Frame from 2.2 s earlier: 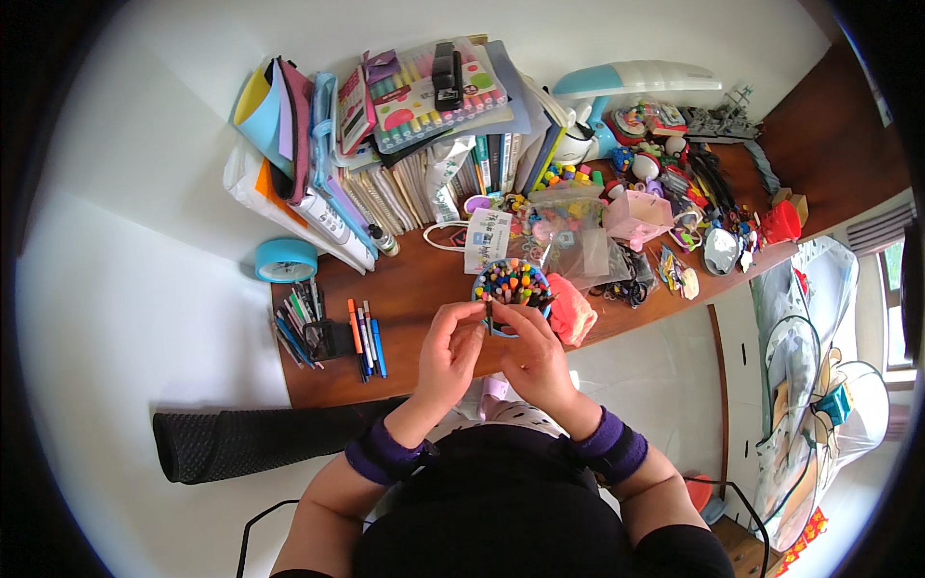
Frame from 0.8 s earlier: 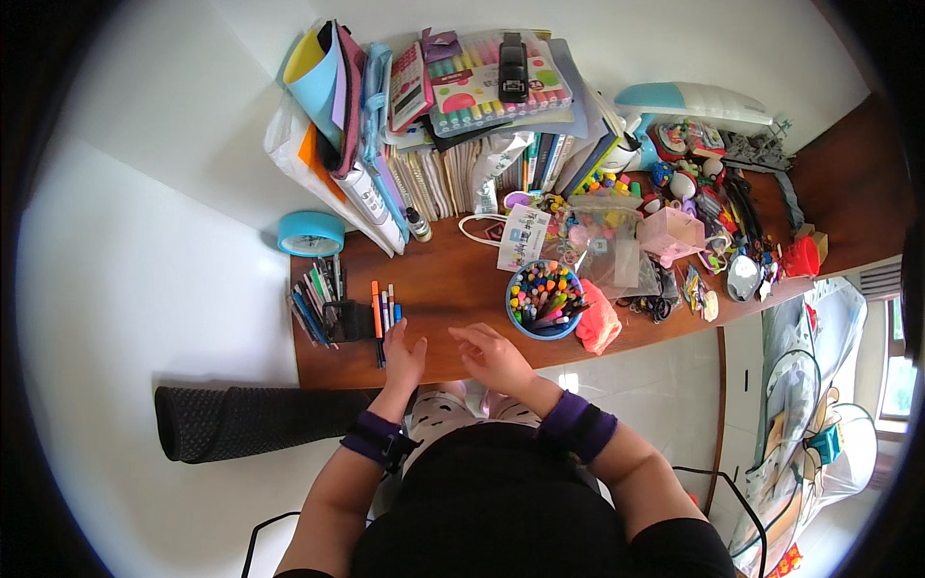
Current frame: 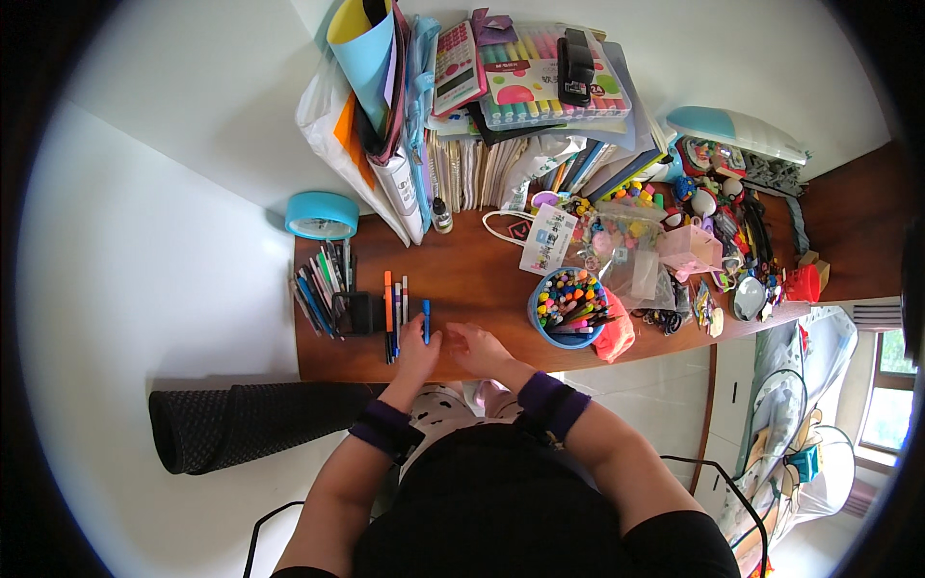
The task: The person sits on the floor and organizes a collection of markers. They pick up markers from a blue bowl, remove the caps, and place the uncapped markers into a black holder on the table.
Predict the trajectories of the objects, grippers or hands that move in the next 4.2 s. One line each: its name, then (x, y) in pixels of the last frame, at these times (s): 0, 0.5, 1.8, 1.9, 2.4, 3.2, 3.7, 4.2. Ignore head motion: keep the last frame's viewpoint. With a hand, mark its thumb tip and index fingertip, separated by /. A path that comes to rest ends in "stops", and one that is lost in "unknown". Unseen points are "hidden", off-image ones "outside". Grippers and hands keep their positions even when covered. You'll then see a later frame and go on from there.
bright blue marker: (426, 325) (454, 343) (589, 335) (587, 337) hidden hidden hidden hidden
left hand: (438, 333)/(422, 315) (451, 336)/(449, 325) (545, 338)/(551, 314) (539, 339)/(547, 316) (532, 348)/(541, 322) (443, 334)/(440, 313) (420, 335)/(407, 313) (428, 330)/(416, 312)
right hand: (455, 350)/(450, 326) (451, 348)/(449, 329) (562, 360)/(571, 324) (560, 361)/(569, 324) (552, 357)/(550, 327) (494, 356)/(483, 338) (438, 341)/(429, 322) (435, 332)/(432, 310)

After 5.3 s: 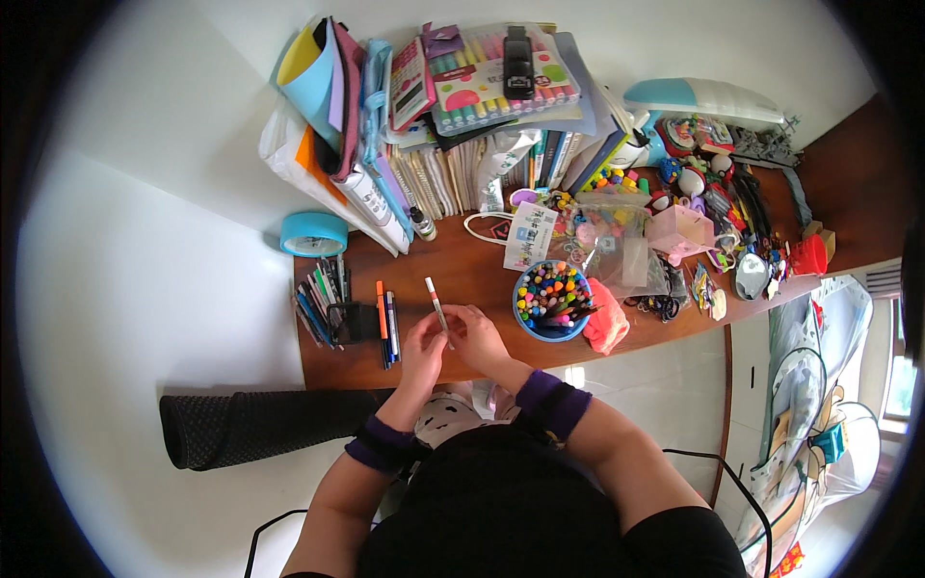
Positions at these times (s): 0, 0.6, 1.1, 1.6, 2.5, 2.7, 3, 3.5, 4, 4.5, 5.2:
white marker with pink band: (438, 311) (525, 304) (549, 319) (541, 320) hidden hidden hidden hidden hidden hidden hidden
white marker with purple band: (392, 325) (392, 325) (392, 325) (392, 325) (392, 325) (392, 325) (398, 322) (414, 318) (423, 325) (435, 310) (542, 306)
gray pencil: hidden hidden hidden hidden hidden hidden (397, 316) (414, 317) (424, 324) stops
left hand: (443, 333)/(443, 313) (512, 335)/(514, 310) (533, 342)/(534, 318) (513, 339)/(515, 317) (416, 343)/(404, 326) (414, 344)/(401, 325) (416, 341)/(401, 323) (426, 335)/(419, 321) (432, 335)/(434, 325) (442, 330)/(441, 312) (527, 337)/(530, 304)
right hand: (449, 332)/(444, 311) (528, 326)/(532, 305) (551, 332)/(554, 316) (545, 336)/(545, 317) (438, 350)/(428, 326) (432, 352)/(423, 328) (424, 343)/(420, 321) (428, 337)/(422, 322) (432, 343)/(428, 326) (445, 337)/(439, 313) (540, 327)/(543, 301)

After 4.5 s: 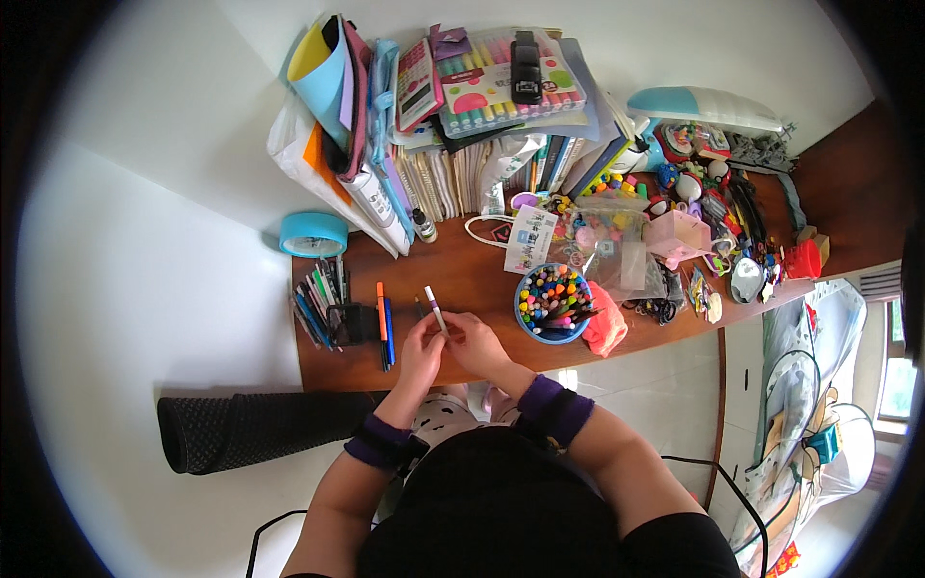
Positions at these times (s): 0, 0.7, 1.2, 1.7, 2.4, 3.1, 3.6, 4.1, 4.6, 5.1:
white marker with purple band: (437, 312) (547, 309) (555, 318) hidden hidden hidden hidden hidden hidden hidden
gray pencil: (421, 312) (421, 312) (421, 312) (421, 312) (421, 312) (430, 333) (438, 328) (512, 327) (563, 321) (558, 320)
left hand: (442, 332)/(441, 314) (530, 339)/(533, 306) (536, 346)/(540, 313) (486, 332)/(486, 304) (413, 331)/(407, 319) (420, 328)/(421, 320) (430, 322)/(427, 315) (500, 326)/(499, 317) (549, 327)/(550, 318) (542, 328)/(543, 320)
right hand: (446, 339)/(440, 315) (543, 329)/(546, 304) (552, 332)/(555, 308) (519, 330)/(515, 304) (439, 343)/(440, 308) (427, 337)/(430, 319) (441, 326)/(441, 310) (514, 331)/(517, 315) (564, 332)/(571, 321) (565, 331)/(572, 316)

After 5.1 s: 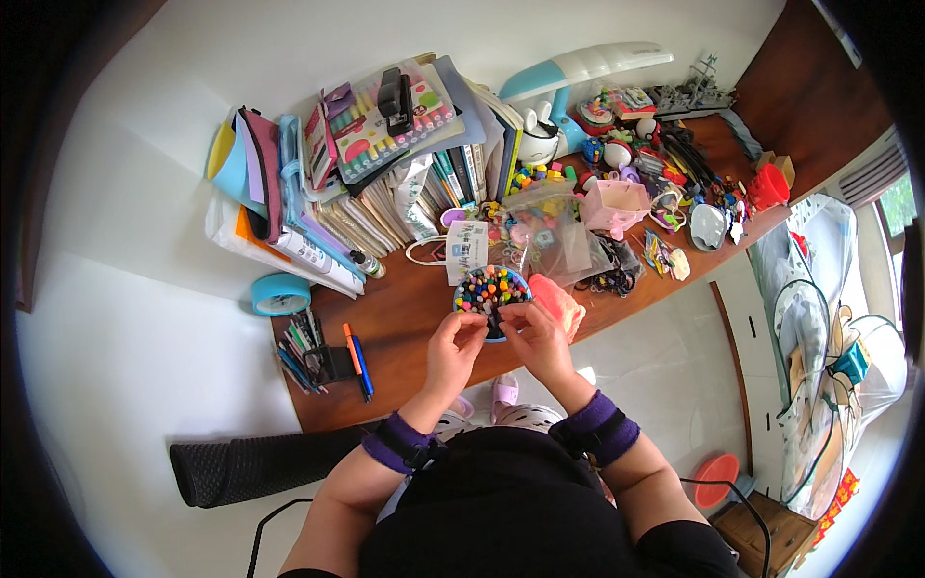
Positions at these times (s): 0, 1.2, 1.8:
dark blue pen: (363, 364) (371, 358) (391, 364)
left hand: (483, 329)/(482, 321) (387, 371)/(371, 360) (393, 367)/(386, 360)
right hand: (505, 327)/(506, 311) (399, 372)/(393, 350) (389, 371)/(387, 358)

